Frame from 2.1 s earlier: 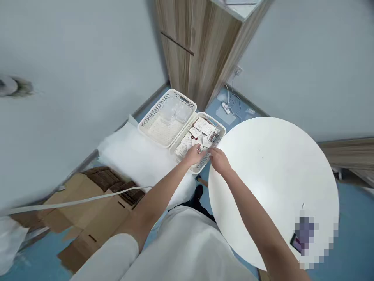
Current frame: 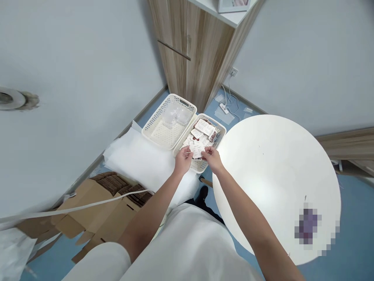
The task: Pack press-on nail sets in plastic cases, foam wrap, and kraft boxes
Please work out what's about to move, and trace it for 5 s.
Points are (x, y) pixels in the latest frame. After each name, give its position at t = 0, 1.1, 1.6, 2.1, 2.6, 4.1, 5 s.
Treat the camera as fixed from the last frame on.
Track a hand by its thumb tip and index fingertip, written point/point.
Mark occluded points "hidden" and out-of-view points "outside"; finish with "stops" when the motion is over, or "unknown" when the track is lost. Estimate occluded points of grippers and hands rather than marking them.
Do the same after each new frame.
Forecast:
white card of pink press-on nails: (197, 151) (305, 254) (301, 259) (305, 258) (303, 258) (298, 252) (301, 255)
left hand: (193, 153)/(190, 146) (310, 269)/(305, 253) (307, 262)/(299, 252) (302, 266)/(291, 246) (296, 262)/(287, 249) (302, 266)/(290, 253) (298, 263)/(287, 253)
right hand: (201, 151)/(204, 151) (299, 263)/(297, 258) (317, 270)/(307, 255) (317, 269)/(309, 257) (323, 267)/(313, 254) (308, 268)/(301, 256) (312, 271)/(302, 262)

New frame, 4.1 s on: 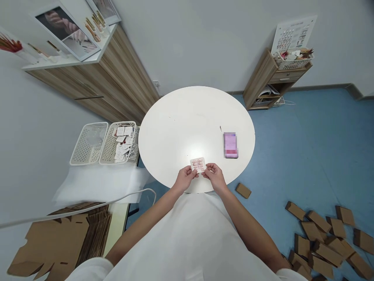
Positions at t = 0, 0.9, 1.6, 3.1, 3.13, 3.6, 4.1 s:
white card of pink press-on nails: (198, 165) (200, 165) (199, 165) (177, 162) (175, 161) (153, 149) (150, 141)
left hand: (197, 171)/(198, 170) (195, 171)/(196, 172) (196, 175)/(193, 159) (175, 171)/(174, 156) (173, 170)/(172, 156) (151, 157)/(152, 145) (148, 147)/(150, 137)
right hand: (206, 170)/(207, 166) (205, 169)/(206, 170) (205, 165)/(207, 167) (185, 168)/(183, 155) (183, 168)/(181, 155) (159, 155)/(159, 144) (155, 146)/(156, 137)

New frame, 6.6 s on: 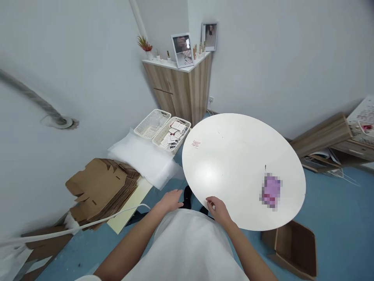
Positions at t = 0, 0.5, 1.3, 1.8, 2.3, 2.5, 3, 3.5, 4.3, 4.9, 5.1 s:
clear hinged plastic case: hidden hidden hidden (154, 123) (151, 123) (151, 124) (177, 141) (224, 183) (227, 187) stops
left hand: (184, 205)/(184, 192) (175, 206)/(174, 194) (143, 125)/(149, 128) (143, 125)/(151, 127) (140, 126)/(148, 126) (138, 125)/(147, 124) (172, 141)/(170, 140) (218, 183)/(215, 175) (220, 196)/(227, 178) (217, 202)/(224, 174) (223, 201)/(228, 177)
right hand: (210, 203)/(206, 201) (198, 200)/(194, 197) (163, 134)/(162, 133) (156, 125)/(154, 119) (152, 124)/(154, 119) (152, 122)/(155, 119) (181, 143)/(186, 140) (231, 190)/(233, 182) (234, 198)/(240, 190) (225, 201)/(230, 189) (227, 201)/(232, 188)

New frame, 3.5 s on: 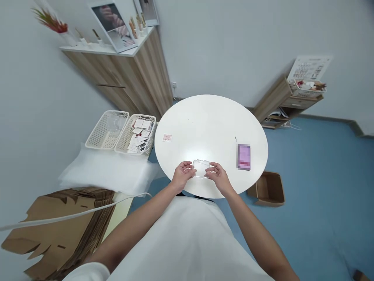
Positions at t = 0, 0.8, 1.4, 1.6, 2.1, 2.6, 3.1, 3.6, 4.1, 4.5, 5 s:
clear hinged plastic case: (201, 168) (205, 170) (204, 172) (206, 172) (209, 166) (211, 169) (213, 168) (213, 166) (213, 164) (211, 168) (211, 166)
left hand: (195, 170)/(191, 163) (201, 181)/(203, 162) (199, 188)/(200, 159) (204, 185)/(203, 161) (207, 181)/(204, 157) (210, 181)/(208, 159) (213, 179)/(211, 159) (213, 176)/(210, 156) (206, 167)/(205, 165) (205, 170)/(204, 168) (203, 171)/(204, 170)
right hand: (208, 172)/(210, 164) (213, 178)/(217, 169) (205, 184)/(207, 171) (208, 183)/(209, 170) (212, 180)/(213, 165) (214, 181)/(215, 166) (215, 179)/(217, 165) (216, 175)/(218, 161) (217, 175)/(218, 161) (220, 163)/(218, 159) (220, 159)/(215, 159)

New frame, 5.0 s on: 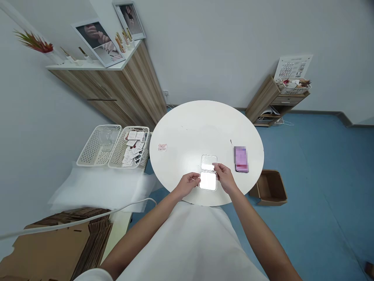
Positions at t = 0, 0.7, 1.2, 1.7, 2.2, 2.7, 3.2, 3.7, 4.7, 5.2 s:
clear hinged plastic case: (208, 174) (202, 175) (202, 175) (203, 165) (204, 166) (205, 169) stops
left hand: (201, 180)/(201, 178) (195, 180)/(196, 179) (195, 180)/(197, 176) (196, 173)/(197, 165) (198, 175)/(198, 167) (199, 182)/(198, 173) (189, 201)/(187, 195) (177, 189)/(175, 184) (129, 186)/(131, 181) (147, 170)/(147, 163)
right hand: (216, 166)/(212, 166) (209, 184)/(211, 176) (208, 183)/(210, 174) (208, 173)/(208, 164) (209, 175)/(209, 167) (211, 181)/(212, 171) (218, 192)/(216, 188) (200, 182)/(198, 180) (141, 185)/(141, 182) (160, 167)/(162, 158)

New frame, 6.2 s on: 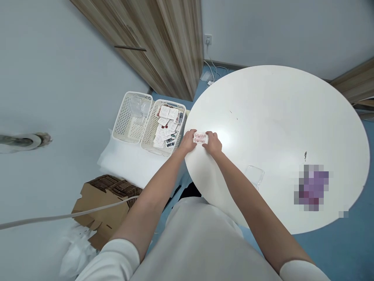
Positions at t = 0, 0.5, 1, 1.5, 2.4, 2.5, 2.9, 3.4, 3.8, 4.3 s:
white card of pink press-on nails: (200, 138) (205, 151) (227, 196) (244, 200) (248, 189) (248, 189) (248, 189) (249, 194) (251, 207) (249, 212)
clear hinged plastic case: (252, 180) (252, 180) (252, 180) (252, 180) (252, 180) (252, 180) (252, 180) (252, 187) (256, 199) (254, 203)
left hand: (195, 144)/(196, 132) (200, 157)/(202, 142) (218, 201)/(227, 186) (236, 205)/(243, 192) (241, 196)/(246, 182) (241, 195)/(246, 181) (241, 194)/(236, 178) (243, 194)/(243, 187) (248, 204)/(244, 196) (243, 213)/(242, 201)
right hand: (204, 145)/(206, 134) (209, 159)/(213, 144) (227, 207)/(237, 193) (246, 212)/(253, 197) (250, 199)/(255, 185) (250, 200)/(255, 185) (261, 200)/(264, 186) (263, 203)/(259, 190) (274, 212)/(269, 200) (267, 214)/(267, 201)

